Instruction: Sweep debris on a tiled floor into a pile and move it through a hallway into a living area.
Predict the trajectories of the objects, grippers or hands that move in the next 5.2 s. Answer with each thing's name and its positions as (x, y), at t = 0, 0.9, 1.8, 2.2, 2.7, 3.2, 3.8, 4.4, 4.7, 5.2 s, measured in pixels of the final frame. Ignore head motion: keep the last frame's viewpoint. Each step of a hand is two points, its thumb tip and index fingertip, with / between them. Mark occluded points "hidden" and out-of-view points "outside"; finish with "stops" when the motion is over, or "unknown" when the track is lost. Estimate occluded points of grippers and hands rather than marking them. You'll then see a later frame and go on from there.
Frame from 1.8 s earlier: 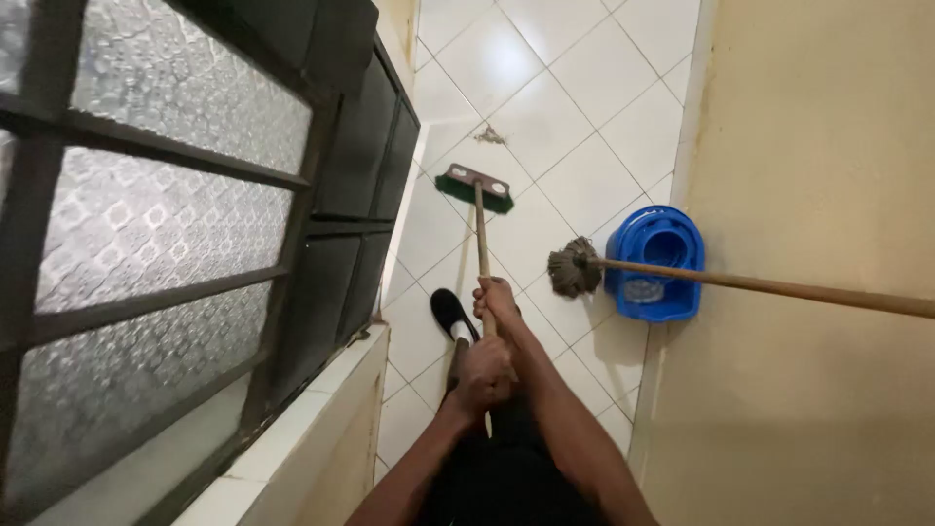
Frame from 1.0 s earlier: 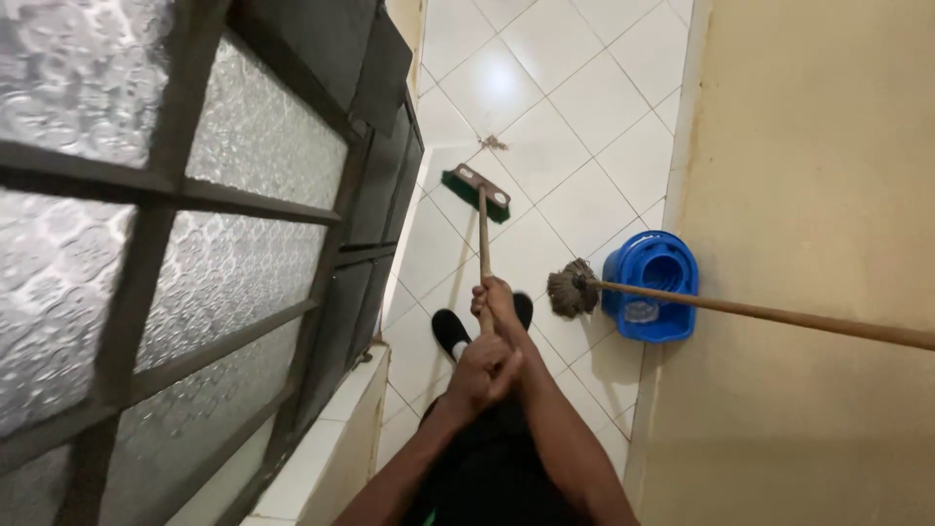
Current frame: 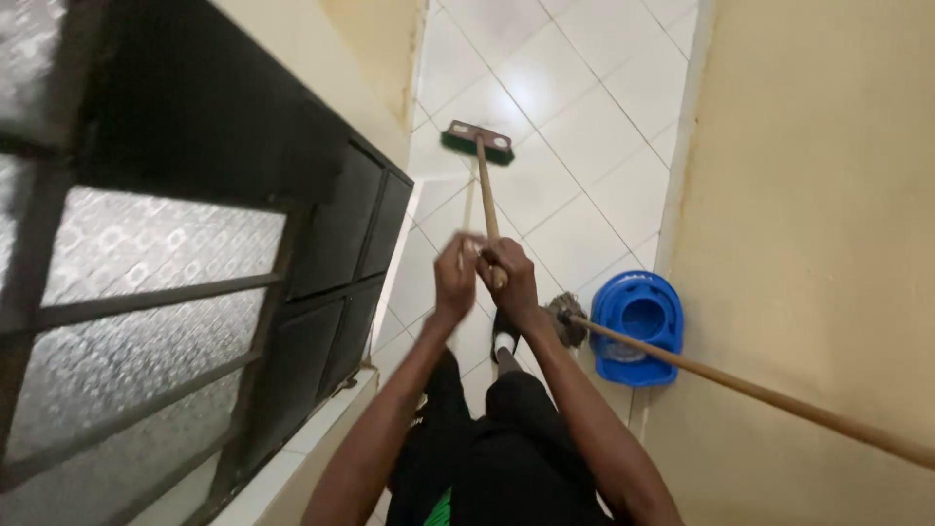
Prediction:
green-bristled broom with wooden handle: (486, 190) (496, 114) (530, 159) (528, 263) (560, 267) (548, 267) (468, 261) (429, 141) (439, 158) (410, 112)
left hand: (471, 241)/(484, 241) (501, 178)/(496, 166) (545, 227)/(532, 227) (552, 340)/(546, 333) (567, 367)/(578, 353) (551, 346)/(559, 330) (469, 328)/(469, 317) (320, 216)/(319, 178) (328, 209)/(310, 167) (377, 221)/(394, 185)
right hand: (479, 262)/(487, 259) (455, 195)/(463, 210) (539, 269)/(549, 253) (543, 394)/(551, 369) (587, 433)/(598, 405) (563, 398)/(572, 378) (487, 366)/(497, 343) (429, 224)/(441, 209) (449, 255)/(466, 237) (403, 190)/(419, 180)

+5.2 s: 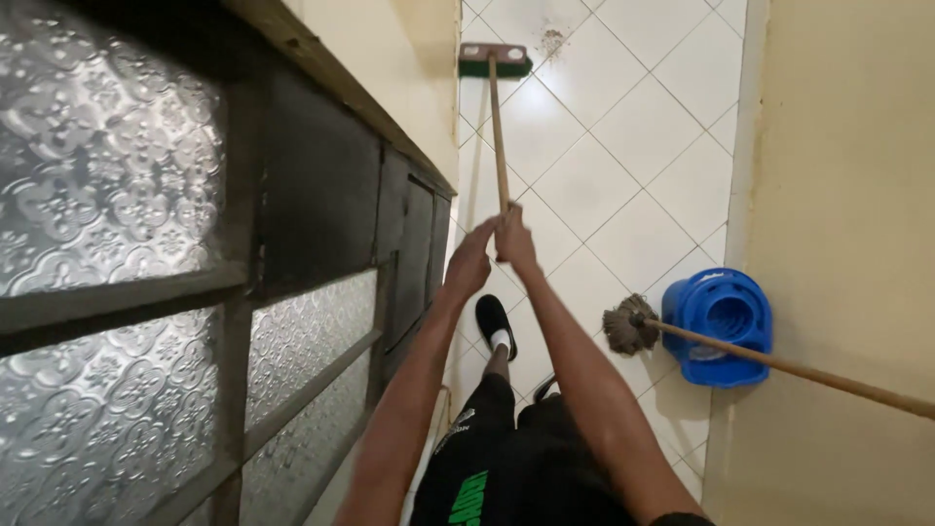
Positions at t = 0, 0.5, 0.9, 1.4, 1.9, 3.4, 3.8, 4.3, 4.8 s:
green-bristled broom with wooden handle: (498, 137) (516, 174) (555, 95) (612, 79) (656, 28) outside outside outside outside
small pile of dust and debris: (552, 41) (552, 41) (552, 41) outside outside stops
left hand: (481, 255)/(498, 218) (527, 245)/(534, 221) (573, 189)/(581, 169) (613, 175)/(619, 163) (663, 113)/(654, 113) outside outside outside outside
right hand: (498, 218)/(509, 205) (520, 278)/(531, 251) (590, 215)/(600, 188) (638, 192)/(645, 176) (694, 120)/(702, 98) outside outside outside outside

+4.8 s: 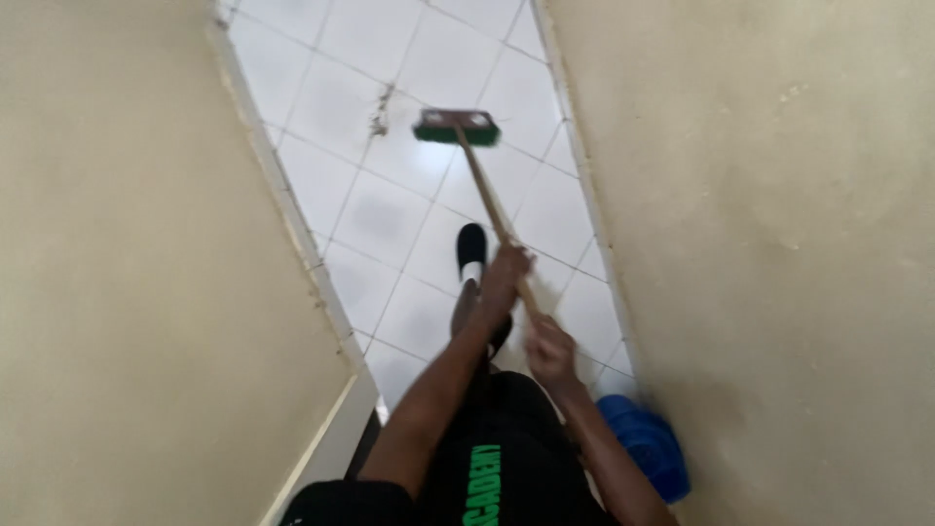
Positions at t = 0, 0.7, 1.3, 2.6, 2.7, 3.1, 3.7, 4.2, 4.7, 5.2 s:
green-bristled broom with wooden handle: (484, 190) (575, 169) (604, 68) outside outside outside outside outside outside outside
left hand: (527, 262)/(527, 263) (628, 256)/(631, 255) (637, 154)/(633, 149) (616, 3)/(606, 17) (600, 35)/(591, 47) outside outside outside outside outside
right hand: (525, 329)/(529, 344) (674, 298)/(669, 334) (669, 196)/(667, 226) outside/(674, 43) (652, 21)/(658, 80) (517, 10)/(522, 49) outside/(603, 28) outside outside outside

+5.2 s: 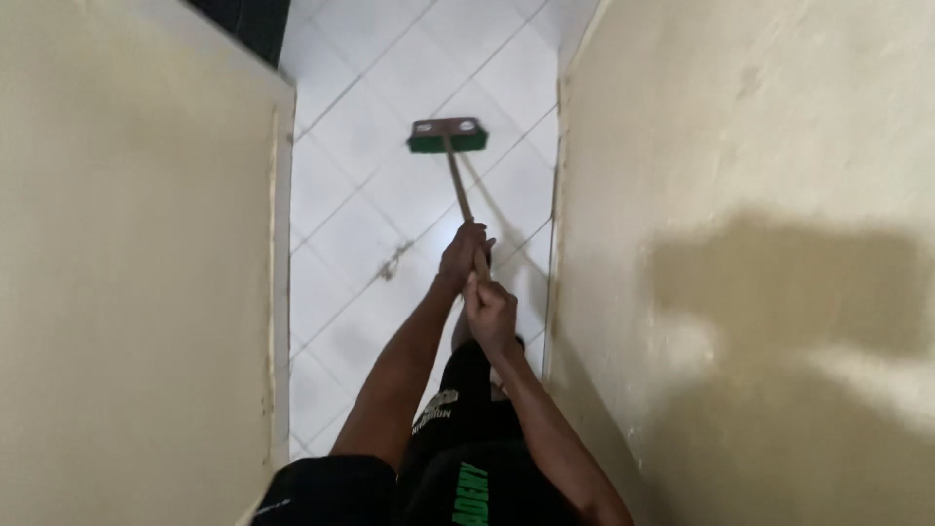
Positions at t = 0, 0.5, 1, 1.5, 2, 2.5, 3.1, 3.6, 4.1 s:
green-bristled broom with wooden handle: (460, 193) (540, 174) (516, 41) (434, 139) (412, 71) (439, 85) (442, 52) outside (497, 75)
left hand: (493, 227)/(487, 222) (584, 246)/(574, 253) (556, 100)/(549, 104) (476, 204)/(470, 213) (455, 135)/(450, 137) (492, 175)/(481, 182) (477, 106)/(471, 117) (468, 75)/(456, 77) (539, 173)/(533, 167)
right hand: (470, 276)/(476, 300) (595, 274)/(595, 313) (578, 87)/(568, 130) (450, 205)/(459, 231) (432, 151)/(433, 179) (459, 181)/(470, 213) (445, 98)/(444, 128) (424, 49)/(432, 82) (517, 163)/(520, 187)

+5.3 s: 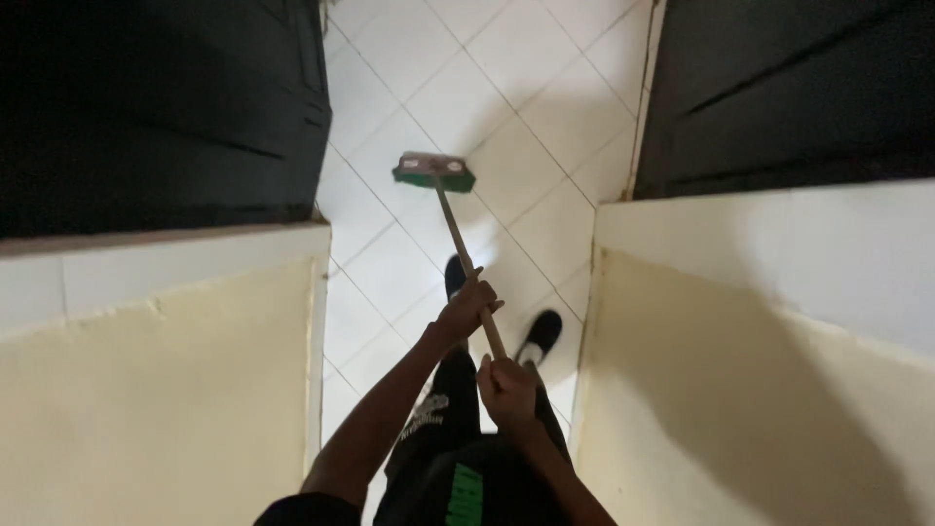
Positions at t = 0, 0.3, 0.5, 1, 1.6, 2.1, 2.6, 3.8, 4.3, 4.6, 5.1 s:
green-bristled broom with wooden handle: (459, 241) (431, 163) (432, 167) (449, 197) (493, 157) (558, 188) (580, 101) (518, 56) outside (428, 211) outside
left hand: (502, 303)/(493, 306) (471, 231)/(458, 233) (475, 247)/(471, 244) (481, 299)/(465, 297) (533, 252)/(533, 252) (590, 277)/(576, 279) (612, 187)/(600, 184) (556, 149)/(544, 152) (561, 43)/(542, 56) (426, 185)/(434, 198) outside
right hand: (484, 365)/(494, 387) (440, 267)/(444, 285) (447, 308)/(449, 322) (433, 350)/(441, 367) (514, 322)/(516, 316) (561, 338)/(563, 348) (597, 230)/(607, 255) (518, 171)/(521, 189) (531, 58)/(539, 102) (479, 229)/(483, 186) (446, 506)/(426, 493)

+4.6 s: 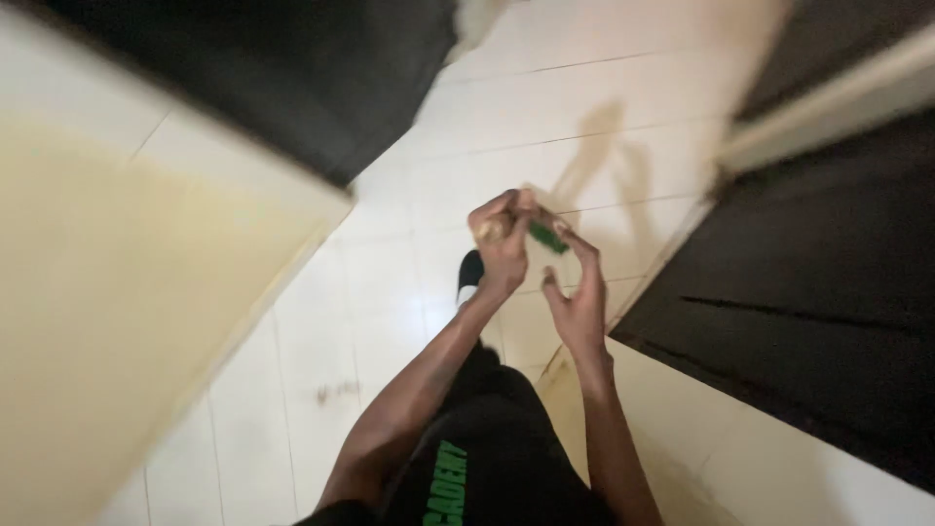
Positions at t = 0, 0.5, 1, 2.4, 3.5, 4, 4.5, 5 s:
green-bristled broom with wooden handle: (519, 226) (316, 491) outside outside outside outside outside outside
small pile of dust and debris: (335, 392) (335, 392) outside (466, 218) stops
left hand: (532, 208)/(529, 220) outside outside outside outside outside outside outside
right hand: (544, 263)/(566, 234) (352, 478)/(339, 456) outside outside outside outside outside outside

